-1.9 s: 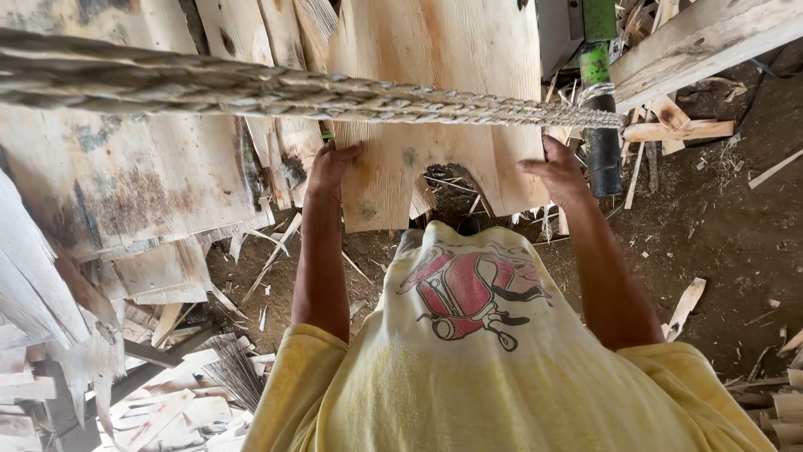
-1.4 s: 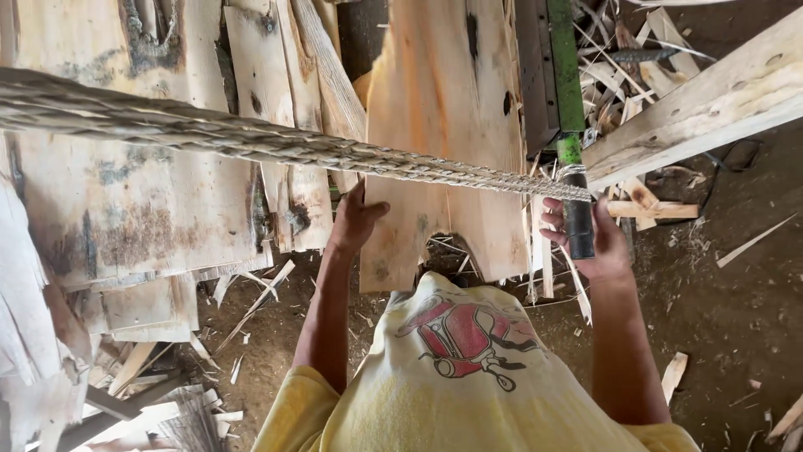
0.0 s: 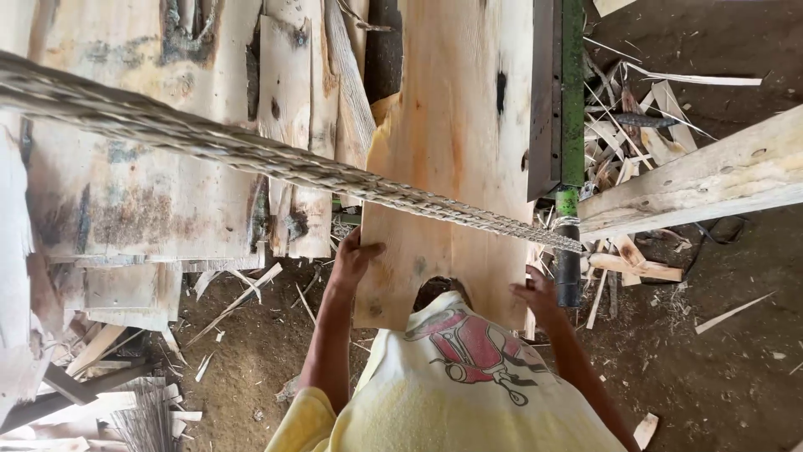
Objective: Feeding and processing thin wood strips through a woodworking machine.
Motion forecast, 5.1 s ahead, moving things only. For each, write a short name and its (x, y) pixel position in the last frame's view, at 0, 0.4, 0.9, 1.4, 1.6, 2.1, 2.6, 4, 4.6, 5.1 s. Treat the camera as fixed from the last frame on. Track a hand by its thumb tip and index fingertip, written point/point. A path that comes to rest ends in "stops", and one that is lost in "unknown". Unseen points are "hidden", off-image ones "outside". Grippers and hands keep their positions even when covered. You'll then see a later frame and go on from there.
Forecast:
wide wood veneer sheet with notched end: (454, 138) (425, 133) (446, 141) (425, 127) (423, 131) (438, 130) (437, 136) (441, 129) (454, 119) (448, 116)
green cutter blade lever with black handle: (570, 126) (570, 126) (570, 126) (570, 126) (570, 126) (570, 126) (570, 126) (550, 128) (556, 127) (554, 121)
left hand: (381, 248)/(383, 230) (361, 243)/(361, 234) (428, 236)/(429, 219) (400, 248)/(415, 247) (406, 252)/(415, 254) (378, 308)/(388, 304) (355, 262)/(363, 260) (386, 250)/(385, 225) (394, 223)/(397, 216) (396, 212)/(396, 196)
right hand: (510, 284)/(526, 269) (493, 257)/(511, 240) (440, 239)/(465, 186) (393, 253)/(404, 249) (470, 262)/(503, 252) (506, 255)/(512, 252) (508, 254)/(509, 255) (520, 255)/(550, 197) (530, 255)/(554, 199) (526, 248)/(557, 192)

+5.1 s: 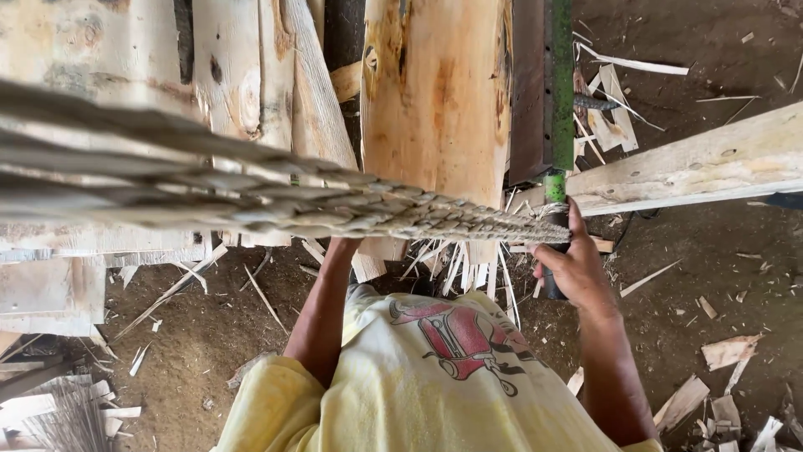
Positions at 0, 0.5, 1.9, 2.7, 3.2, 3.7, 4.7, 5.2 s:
wide wood veneer sheet with notched end: (437, 94) (438, 83) (425, 90) (422, 118) (432, 110) (431, 102) (506, 80) (466, 78)
green cutter blade lever with black handle: (560, 113) (560, 112) (555, 125) (575, 124) stops
bent veneer offcut with brown knot: hidden hidden hidden hidden (505, 198) (542, 199) (363, 46) (144, 113)
left hand: (379, 198)/(378, 179) (385, 171)/(378, 139) (379, 156)/(378, 137) (377, 196)/(345, 163) (477, 198)/(455, 156) (473, 207)/(451, 164) (407, 130)/(371, 91) (402, 180)/(373, 150)
right hand: (531, 246)/(562, 189) (533, 242)/(566, 190) (527, 244)/(545, 202) (531, 228)/(517, 215) (507, 215)/(498, 210) (523, 264)/(518, 262) (522, 207)/(518, 162) (486, 245)/(485, 246)

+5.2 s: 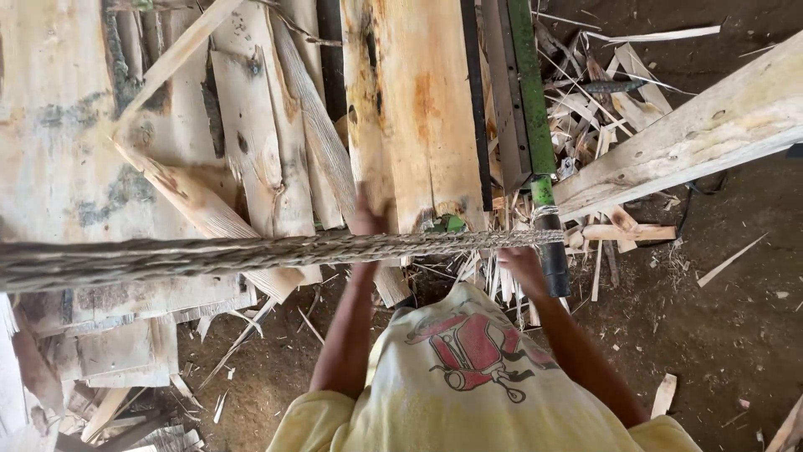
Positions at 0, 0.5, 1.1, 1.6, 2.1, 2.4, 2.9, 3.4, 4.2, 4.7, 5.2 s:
wide wood veneer sheet with notched end: (414, 100) (404, 83) (408, 114) (410, 127) (412, 137) (415, 134) (412, 120) (416, 118) (413, 88) (411, 91) (409, 95)
green cutter blade lever with black handle: (532, 113) (532, 113) (532, 113) (532, 113) (532, 113) (532, 113) (508, 116) (506, 109) (504, 108) (517, 117) (508, 127)
left hand: (389, 200)/(359, 179) (461, 147)/(438, 121) (410, 219)/(382, 196) (374, 285)/(368, 272) (396, 309)/(386, 304) (401, 278)/(393, 276) (390, 254)/(386, 248) (385, 237)/(389, 238) (365, 231)/(363, 218) (359, 221)/(357, 205) (370, 217)/(365, 203)
right hand: (499, 249)/(500, 250) (443, 247)/(448, 227) (490, 281)/(488, 284) (490, 302)/(495, 299) (502, 276)/(501, 268) (492, 269)/(493, 279) (526, 271)/(522, 234) (504, 266)/(518, 228) (486, 276)/(510, 224) (490, 286)/(519, 230) (481, 287)/(515, 235)

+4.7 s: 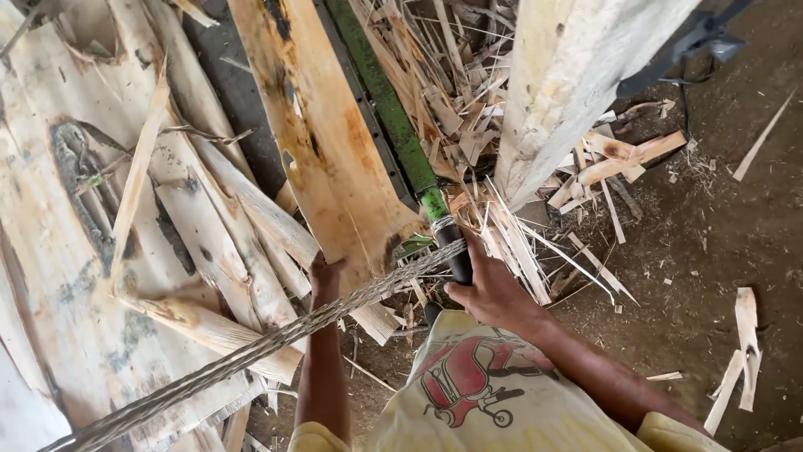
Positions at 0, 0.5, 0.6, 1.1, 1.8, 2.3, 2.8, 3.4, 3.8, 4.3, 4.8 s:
wide wood veneer sheet with notched end: (326, 132) (329, 136) (331, 138) (319, 127) (328, 134) (330, 125) (322, 130) (333, 137) (378, 152) (377, 156) (371, 165)
green cutter blade lever with black handle: (397, 126) (399, 137) (400, 133) (391, 130) (397, 131) (399, 135) (398, 130) (405, 131) (428, 134) (441, 137) (426, 138)
left hand: (348, 258)/(340, 244) (356, 249)/(349, 239) (357, 249)/(350, 238) (365, 255)/(357, 249) (362, 254)/(354, 243) (362, 254)/(356, 243) (364, 254)/(357, 244) (367, 252)/(357, 239) (383, 253)/(375, 236) (391, 241)/(374, 228) (384, 259)/(363, 244)
right hand: (449, 288)/(459, 221) (446, 289)/(462, 225) (447, 287)/(463, 221) (439, 288)/(457, 225) (446, 282)/(462, 221) (448, 282)/(468, 228) (451, 283)/(468, 224) (452, 279)/(469, 228) (474, 272)/(485, 235) (482, 264)/(487, 238) (470, 258)/(478, 243)

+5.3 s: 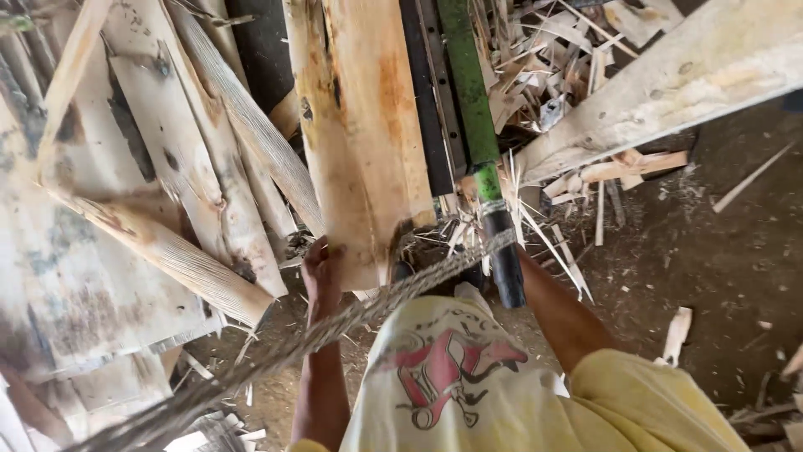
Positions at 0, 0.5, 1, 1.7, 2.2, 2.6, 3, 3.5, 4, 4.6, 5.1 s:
wide wood veneer sheet with notched end: (360, 119) (345, 120) (355, 91) (342, 148) stops
green cutter blade lever with black handle: (472, 100) (472, 100) (472, 100) (472, 100) (472, 100) (484, 110) (487, 106) (476, 124) (479, 106) (477, 103) (478, 123)
long narrow pale veneer strip: (455, 102) (482, 72) (507, 45) (362, 125) (185, 229) (226, 198) (235, 172) (219, 171) (284, 157) (235, 199) (245, 212)
left hand: (339, 250)/(332, 238) (336, 275)/(314, 261) (373, 235)/(356, 218) (261, 121)/(251, 75) (179, 224)/(165, 206) (265, 172)/(258, 161) (296, 141)/(289, 132) (288, 141)/(284, 131) (295, 200)/(293, 193) (228, 225)/(240, 232) (279, 192)/(285, 188)
right hand: (496, 209)/(481, 203) (496, 186)/(467, 190) (518, 190)/(515, 184) (495, 221)/(485, 210) (536, 220)/(541, 195) (479, 266)/(485, 227) (483, 256)/(480, 241) (485, 263)/(500, 240) (478, 271)/(501, 244) (481, 268)/(492, 235) (476, 272)/(494, 245)

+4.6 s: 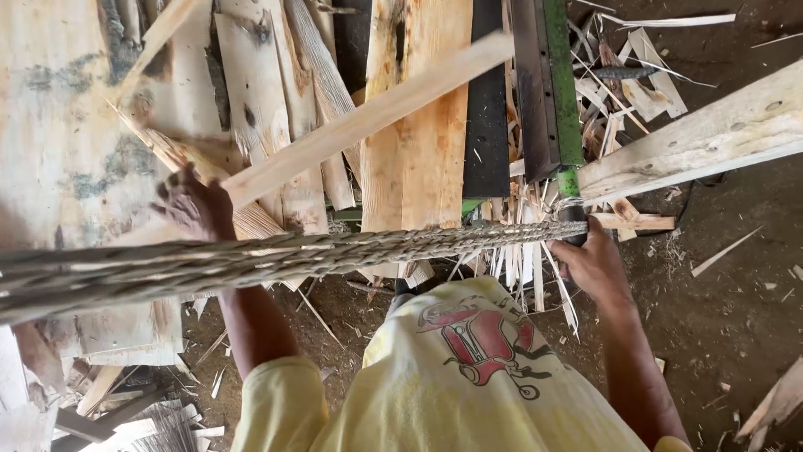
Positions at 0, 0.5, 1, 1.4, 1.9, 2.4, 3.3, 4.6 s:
green cutter blade lever with black handle: (563, 107) (556, 124) (562, 109) (532, 136) (562, 108) stops
long narrow pale veneer strip: (307, 151) (296, 172) (285, 119) (285, 121) (279, 140) (308, 192) (230, 275) (40, 351)
left hand: (303, 170)/(307, 181) (337, 159)/(342, 157) (318, 121)/(310, 119) (328, 126)/(314, 123) (316, 150)/(309, 144) (333, 208)/(337, 206) (266, 313)/(271, 303) (85, 364)/(108, 347)
right hand: (556, 243)/(568, 217) (546, 249)/(562, 229) (556, 233)/(572, 215) (522, 256)/(542, 235) (566, 229)/(566, 222) (502, 291)/(502, 283) (423, 299)/(419, 293) (240, 357)/(234, 334)

